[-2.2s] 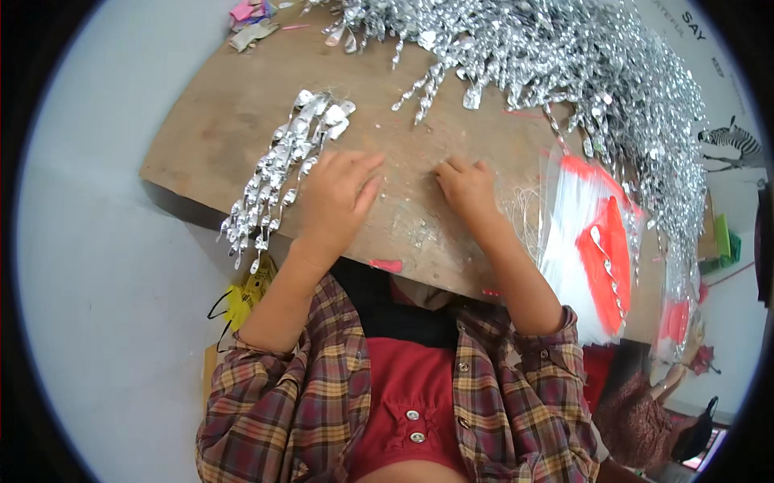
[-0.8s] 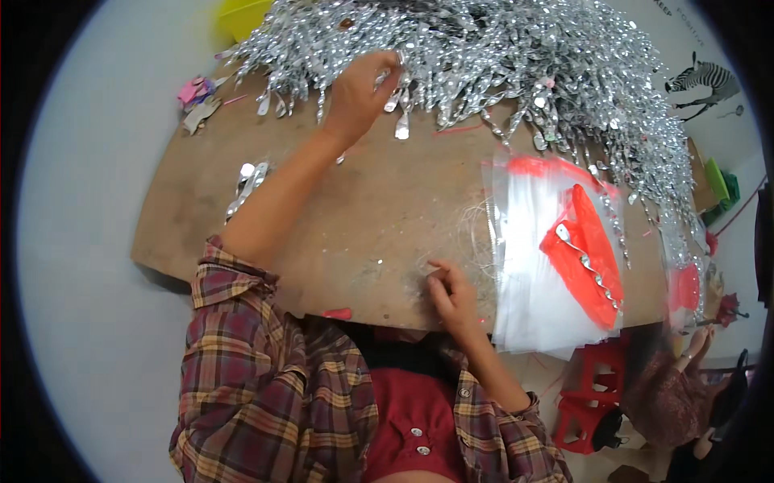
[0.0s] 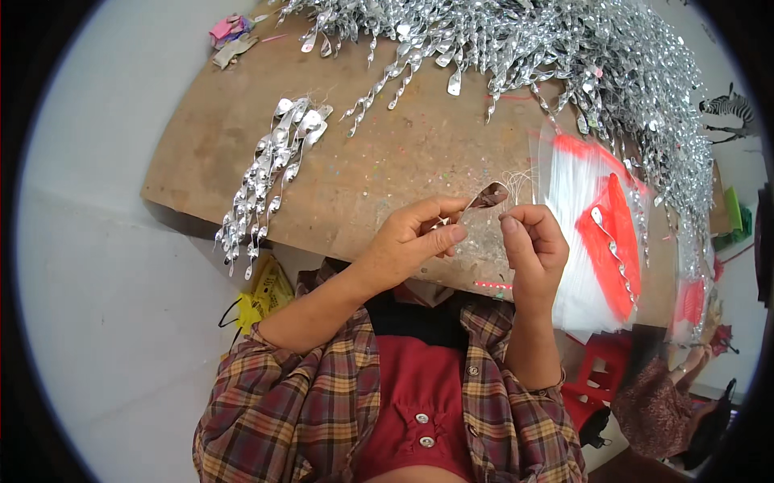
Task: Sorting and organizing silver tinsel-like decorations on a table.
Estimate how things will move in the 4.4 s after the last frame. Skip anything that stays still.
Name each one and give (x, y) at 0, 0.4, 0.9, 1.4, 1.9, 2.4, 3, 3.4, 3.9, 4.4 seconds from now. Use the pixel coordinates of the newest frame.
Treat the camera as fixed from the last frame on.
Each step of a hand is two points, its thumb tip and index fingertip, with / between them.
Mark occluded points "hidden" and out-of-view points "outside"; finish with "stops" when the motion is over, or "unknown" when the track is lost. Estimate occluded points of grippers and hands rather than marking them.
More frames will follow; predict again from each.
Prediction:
silver spiral strip: (445, 221) (433, 212) (429, 217) (447, 222) (417, 258) (407, 238) (456, 247) (325, 280) (276, 284) (305, 282)
thin clear thread: (503, 210) (487, 202) (482, 203) (474, 216) (457, 235) (446, 225) (475, 231) (478, 241) (391, 249) (429, 234)
left hand: (462, 233)/(471, 208) (448, 223)/(457, 196) (442, 230)/(451, 204) (442, 235)/(453, 212) (438, 238)/(445, 231) (430, 234)/(435, 230) (467, 265)/(475, 243) (438, 267)/(462, 240) (382, 272)/(398, 251) (420, 241)/(422, 239)
right hand: (509, 220)/(507, 219) (492, 212)/(491, 213) (488, 213)/(486, 216) (479, 215)/(477, 212) (461, 239)/(460, 225) (458, 236)/(456, 218) (508, 217)/(502, 211) (527, 229)/(520, 225) (476, 216)/(468, 214) (447, 223)/(442, 224)

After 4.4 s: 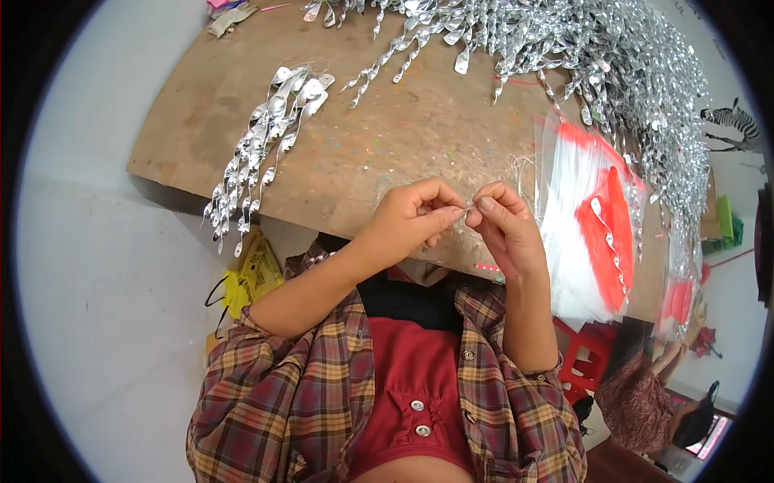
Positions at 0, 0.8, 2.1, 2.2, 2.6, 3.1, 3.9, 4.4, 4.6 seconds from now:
silver spiral strip: (319, 258) (335, 242) (315, 250) (314, 251) (316, 248) (331, 246) (315, 253) (327, 249) (325, 247)
thin clear thread: (468, 209) (462, 190) (451, 192) (452, 196) (447, 199) (450, 193) (451, 192) (450, 195) (447, 190)
left hand: (459, 215)/(458, 214) (449, 195)/(452, 194) (443, 204)/(444, 206) (442, 203)/(444, 205) (442, 203)/(443, 199) (440, 196)/(446, 194) (437, 191)/(445, 192) (439, 207)/(447, 205) (434, 195)/(443, 193)
right hand: (488, 198)/(482, 199) (475, 186)/(473, 181) (467, 193)/(464, 187) (469, 198)/(465, 191) (462, 203)/(463, 198) (461, 196)/(458, 191) (462, 196)/(462, 190) (463, 193)/(463, 187) (456, 195)/(453, 191)

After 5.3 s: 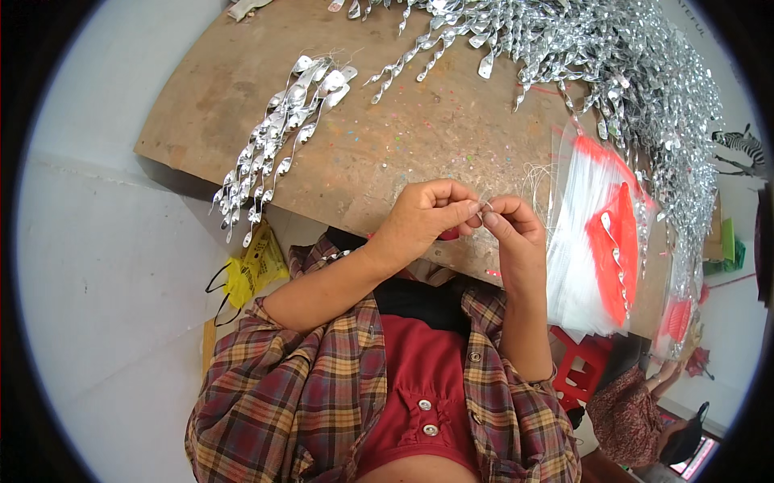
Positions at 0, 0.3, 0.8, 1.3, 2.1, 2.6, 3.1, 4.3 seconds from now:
silver spiral strip: (341, 255) (354, 249) (441, 239) (441, 237) (441, 234) (338, 267) (423, 252) (238, 149)
left hand: (472, 203)/(477, 208) (475, 213)/(476, 212) (475, 214)/(477, 218) (474, 217)/(474, 219) (467, 207)/(470, 210) (478, 217)/(480, 216) (471, 223)/(473, 220) (256, 162)/(252, 148)
right hand: (492, 217)/(490, 208) (495, 209)/(494, 203) (489, 208)/(486, 206) (492, 212)/(492, 210) (489, 213)/(491, 206) (498, 222)/(500, 218) (503, 212)/(501, 193) (518, 212)/(516, 200)

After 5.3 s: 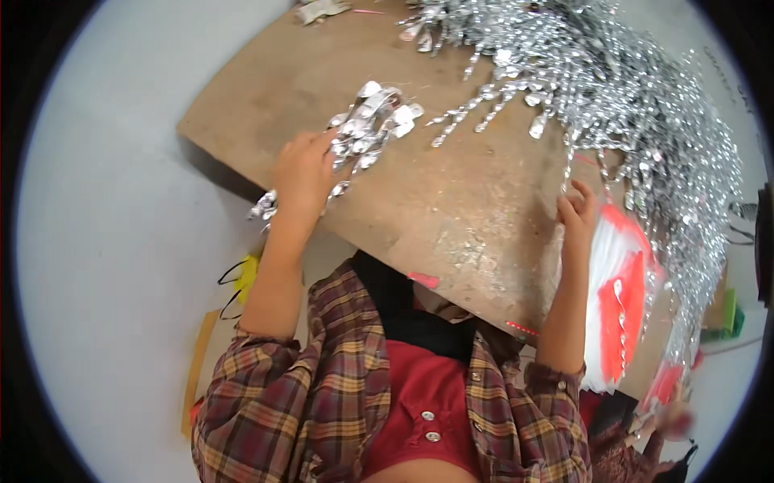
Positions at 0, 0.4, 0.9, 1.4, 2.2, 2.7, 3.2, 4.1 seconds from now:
silver spiral strip: (571, 145) (582, 228) (548, 276) (557, 269) (532, 274) (534, 267) (552, 265) (332, 188)
thin clear thread: hidden hidden hidden (586, 270) (562, 284) (550, 287) (588, 276) (575, 291)
left hand: (327, 155)/(331, 133) (392, 179)/(392, 154) (554, 201)/(557, 198) (562, 271)/(562, 264) (551, 292)/(543, 290) (549, 286)/(543, 285) (559, 274)/(561, 261) (368, 124)/(362, 115)
right hand: (561, 198)/(571, 182) (561, 293)/(573, 274) (568, 321)/(569, 310) (581, 282)/(583, 282) (581, 279)/(579, 275) (553, 292)/(554, 283) (590, 283)/(589, 279) (571, 310)/(570, 308)

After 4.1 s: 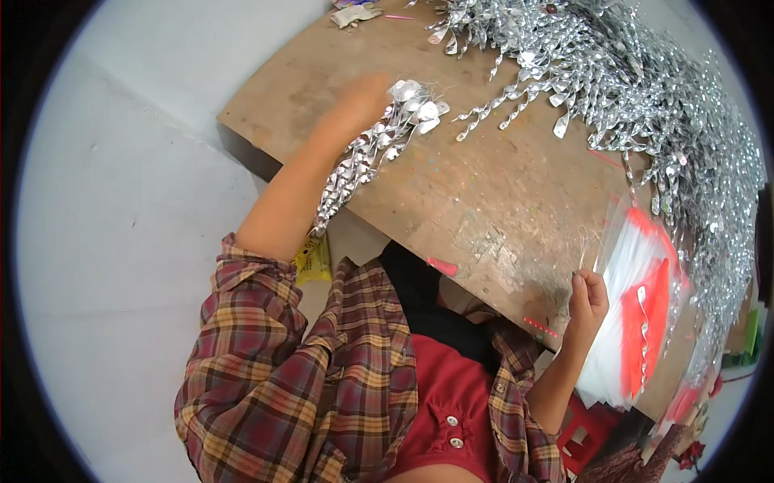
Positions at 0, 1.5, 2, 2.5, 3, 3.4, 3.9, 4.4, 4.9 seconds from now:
silver spiral strip: (496, 103) (527, 262) (523, 229) (537, 243) (537, 234) (551, 242) (546, 239) (532, 224) (538, 224)
thin clear thread: (582, 260) hidden hidden hidden (610, 243) (620, 242) (622, 234) (594, 236) (580, 244)
left hand: (390, 98)/(386, 92) (472, 242)/(479, 238) (551, 242)/(556, 223) (561, 256)/(555, 261) (577, 243)/(572, 240) (589, 242)/(593, 237) (575, 238)/(579, 236) (575, 232)/(569, 234) (581, 238)/(577, 244)
right hand: (577, 280)/(577, 277) (624, 290)/(611, 259) (582, 264)/(589, 228) (580, 261)/(591, 232) (611, 257)/(610, 250) (629, 236)/(631, 231) (631, 226)/(631, 222) (598, 243)/(598, 240) (582, 253)/(583, 237)

